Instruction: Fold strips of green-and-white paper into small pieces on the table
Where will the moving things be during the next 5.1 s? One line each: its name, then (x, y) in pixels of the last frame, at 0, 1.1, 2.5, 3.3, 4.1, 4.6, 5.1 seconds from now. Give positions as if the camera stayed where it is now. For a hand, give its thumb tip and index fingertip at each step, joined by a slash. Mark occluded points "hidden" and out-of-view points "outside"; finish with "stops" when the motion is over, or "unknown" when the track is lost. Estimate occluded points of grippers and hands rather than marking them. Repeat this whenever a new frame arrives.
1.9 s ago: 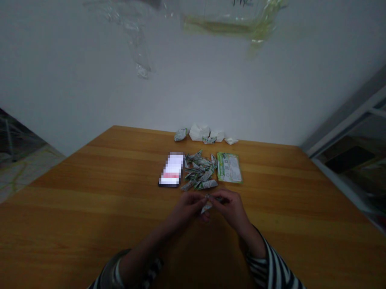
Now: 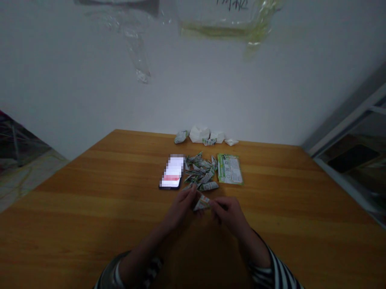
green-and-white printed folded paper: (203, 202) (207, 202) (205, 199) (207, 200) (212, 200) (210, 196) (211, 195)
left hand: (200, 188)/(204, 202) (205, 199)/(207, 202) (201, 193)/(200, 199) (214, 203)/(214, 206) (209, 202)/(213, 202) unknown
right hand: (209, 200)/(212, 216) (209, 203)/(212, 217) (207, 204)/(203, 203) (210, 207)/(206, 198) (213, 200)/(215, 202) (211, 197)/(211, 205) (211, 198)/(215, 204)

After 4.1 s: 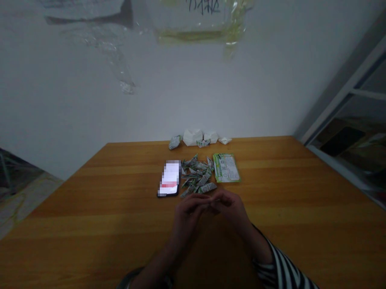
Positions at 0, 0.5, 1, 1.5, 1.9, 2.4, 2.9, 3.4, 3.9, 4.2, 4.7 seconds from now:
right hand: (211, 202)/(214, 203) (209, 199)/(211, 207) (208, 201)/(214, 206) (211, 198)/(213, 203) (209, 199)/(214, 205) (209, 200)/(214, 202) (209, 201)/(213, 192) (206, 210)/(203, 197) (211, 197)/(205, 202) (211, 198)/(207, 200) (212, 198)/(208, 199)

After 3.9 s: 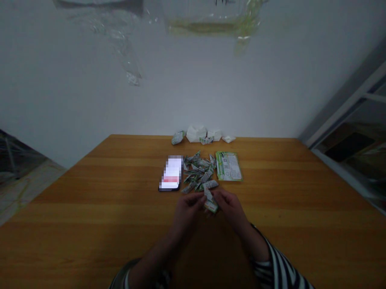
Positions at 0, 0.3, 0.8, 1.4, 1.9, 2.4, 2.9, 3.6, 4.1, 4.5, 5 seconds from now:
green-and-white printed folded paper: (210, 201) (209, 201) (210, 201) (212, 202) (209, 200) (211, 196) (208, 196) (212, 193) (212, 194) (212, 196) (213, 198)
left hand: (209, 198)/(211, 197) (208, 198)/(211, 195) (209, 198)/(211, 194) (214, 203)/(215, 205) (205, 193)/(205, 196) (210, 207)/(208, 190) (209, 201)/(209, 191) (206, 196)/(206, 190) (205, 195)/(205, 189) (206, 197)/(208, 190) (211, 205)/(210, 192)
right hand: (213, 194)/(207, 198) (213, 195)/(209, 197) (214, 195)/(210, 196) (210, 205)/(204, 191) (213, 195)/(208, 194) (215, 207)/(210, 187) (214, 197)/(210, 189) (213, 201)/(209, 188) (212, 204)/(209, 186) (209, 206)/(208, 189) (214, 197)/(211, 191)

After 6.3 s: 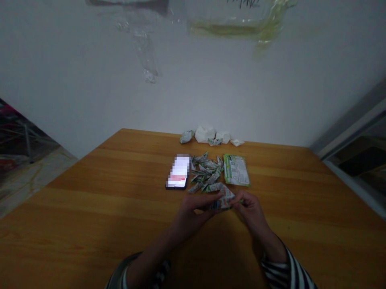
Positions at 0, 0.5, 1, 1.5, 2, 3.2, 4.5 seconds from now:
left hand: (218, 212)/(222, 196) (216, 197)/(216, 190) (219, 200)/(215, 192) (212, 196)/(213, 195) (215, 202)/(213, 191) unknown
right hand: (230, 203)/(233, 206) (226, 197)/(226, 194) (219, 200)/(223, 188) (225, 197)/(228, 182) (219, 204)/(217, 193) (225, 198)/(224, 201) (224, 201)/(216, 199)

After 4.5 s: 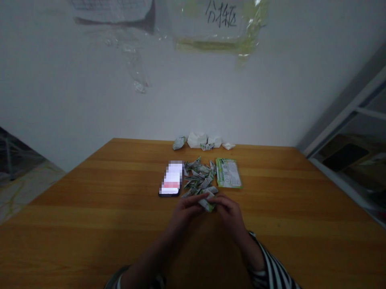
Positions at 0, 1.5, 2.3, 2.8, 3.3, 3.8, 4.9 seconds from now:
green-and-white printed folded paper: (207, 203) (213, 205) (211, 204) (210, 205) (213, 214) (206, 209) (205, 204)
left hand: (206, 208)/(208, 196) (212, 215)/(214, 196) (207, 208)/(207, 189) (205, 208)/(209, 197) (208, 214)/(215, 200) (205, 203)/(206, 197) (205, 198)/(206, 207)

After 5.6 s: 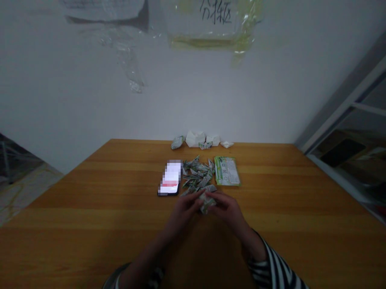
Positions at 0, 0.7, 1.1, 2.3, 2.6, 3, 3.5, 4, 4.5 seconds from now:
left hand: (205, 202)/(207, 191) (203, 207)/(207, 200) (204, 207)/(208, 205) (201, 200)/(201, 199) (198, 198)/(197, 197) (198, 200)/(199, 198) (201, 198)/(197, 195) (202, 201)/(204, 198) (204, 204)/(205, 194)
right hand: (208, 209)/(206, 195) (213, 205)/(211, 199) (215, 202)/(214, 203) (212, 200)/(217, 204) (211, 201)/(214, 202) (212, 199)/(215, 202) (213, 198)/(216, 204) (215, 196)/(210, 204) (216, 196)/(216, 209)

